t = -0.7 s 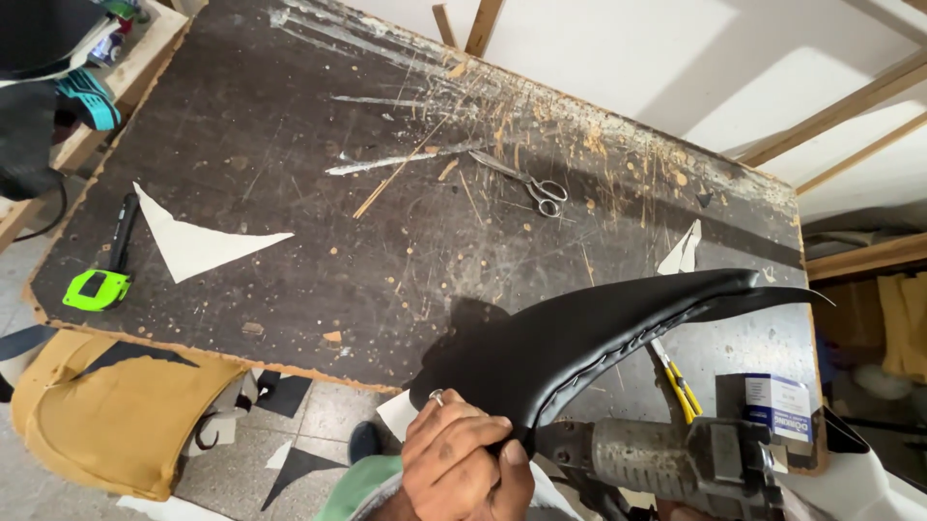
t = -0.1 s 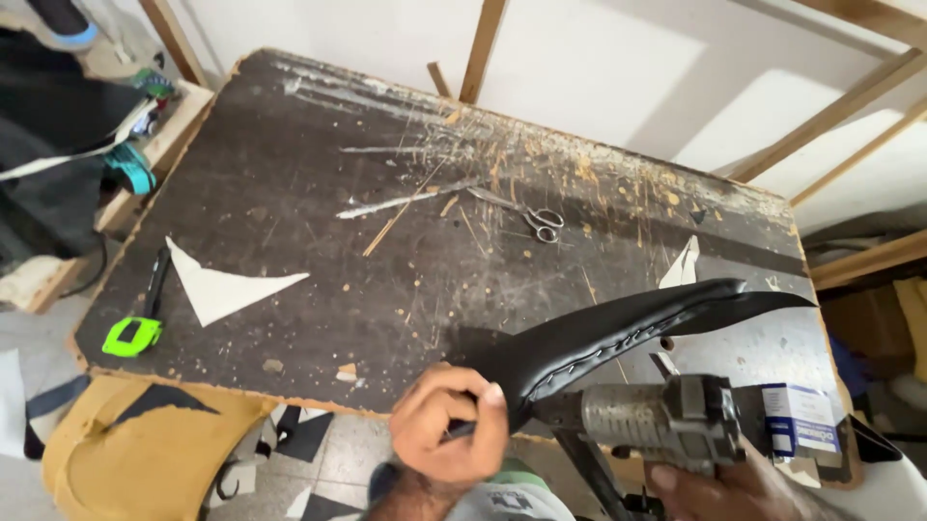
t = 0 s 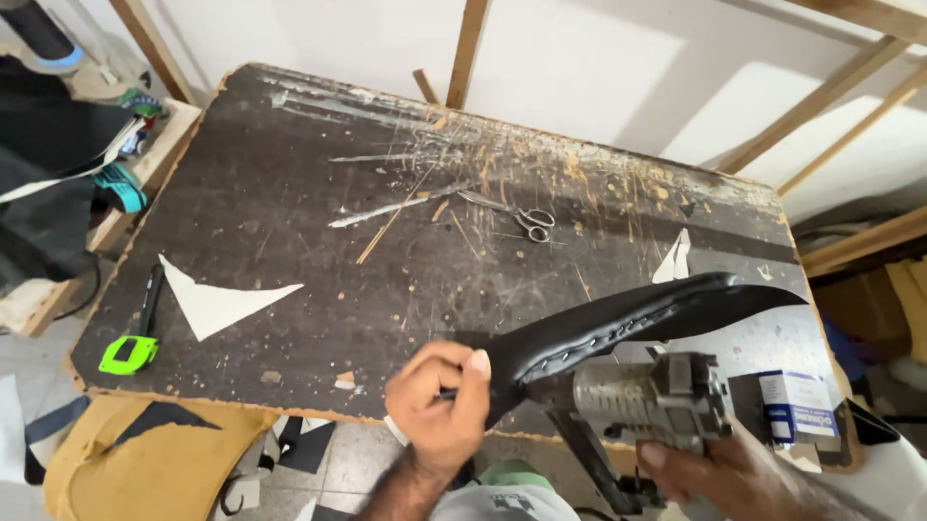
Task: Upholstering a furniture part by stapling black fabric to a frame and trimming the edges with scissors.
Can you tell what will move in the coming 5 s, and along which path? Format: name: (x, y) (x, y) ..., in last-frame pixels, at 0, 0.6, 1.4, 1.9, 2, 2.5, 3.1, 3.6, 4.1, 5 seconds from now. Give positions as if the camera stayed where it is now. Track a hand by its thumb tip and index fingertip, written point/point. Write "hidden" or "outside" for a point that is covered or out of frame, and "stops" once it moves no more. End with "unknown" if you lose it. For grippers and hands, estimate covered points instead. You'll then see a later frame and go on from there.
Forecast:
black fabric-covered furniture panel: (572, 344) (540, 305) (428, 350) (440, 344) (444, 342) (439, 340) (419, 334) (420, 332) stops
pneumatic staple gun: (645, 412) (637, 398) (608, 378) (603, 350) stops
large metal scissors: (514, 214) (514, 214) (514, 214) (514, 214) (514, 214) (514, 214) (514, 214) (514, 214) (514, 214) (552, 407)
left hand: (478, 355)/(462, 399) (457, 315)/(444, 372) (337, 427)/(305, 427) (313, 429)/(294, 422) (384, 408)/(361, 383) (465, 456)/(447, 395) (412, 436)/(452, 400) (355, 448)/(321, 412) (421, 428)/(408, 440) (452, 447)/(439, 452)
right hand: (646, 444)/(642, 460) (649, 442)/(653, 437) (613, 403)/(593, 368) (522, 376)/(543, 343) (504, 387)/(538, 347) (493, 421)/(517, 404) (488, 406)/(504, 410) (562, 302)/(549, 298) (536, 232)/(542, 228) (584, 397)/(595, 406)

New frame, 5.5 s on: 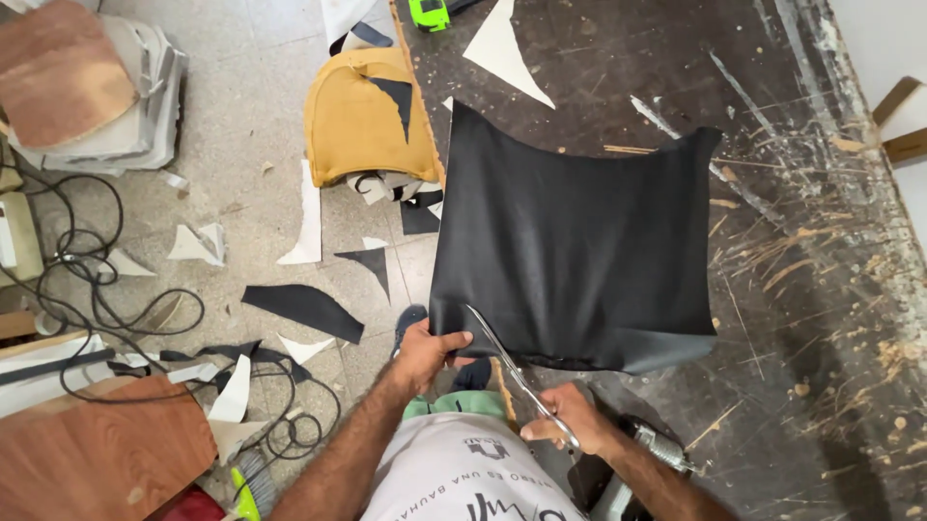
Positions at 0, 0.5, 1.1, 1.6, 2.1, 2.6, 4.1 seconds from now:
black fabric-covered furniture panel: (577, 253) (578, 251) (566, 251) (566, 248) (569, 246) (586, 247) (564, 207)
large metal scissors: (521, 379) (491, 348) (470, 321) (461, 293) (458, 267) (458, 204) (440, 150)
left hand: (470, 336)/(463, 327) (464, 343)/(456, 329) (451, 234)/(447, 246) (442, 233)/(441, 250) (438, 232)/(444, 243) (430, 243)/(433, 257) (378, 222)/(367, 242)
right hand: (524, 432)/(546, 427) (483, 398)/(507, 400) (456, 369)/(477, 382) (441, 337)/(461, 352) (435, 303)/(452, 314) (438, 236)/(449, 255) (431, 157)/(434, 190)

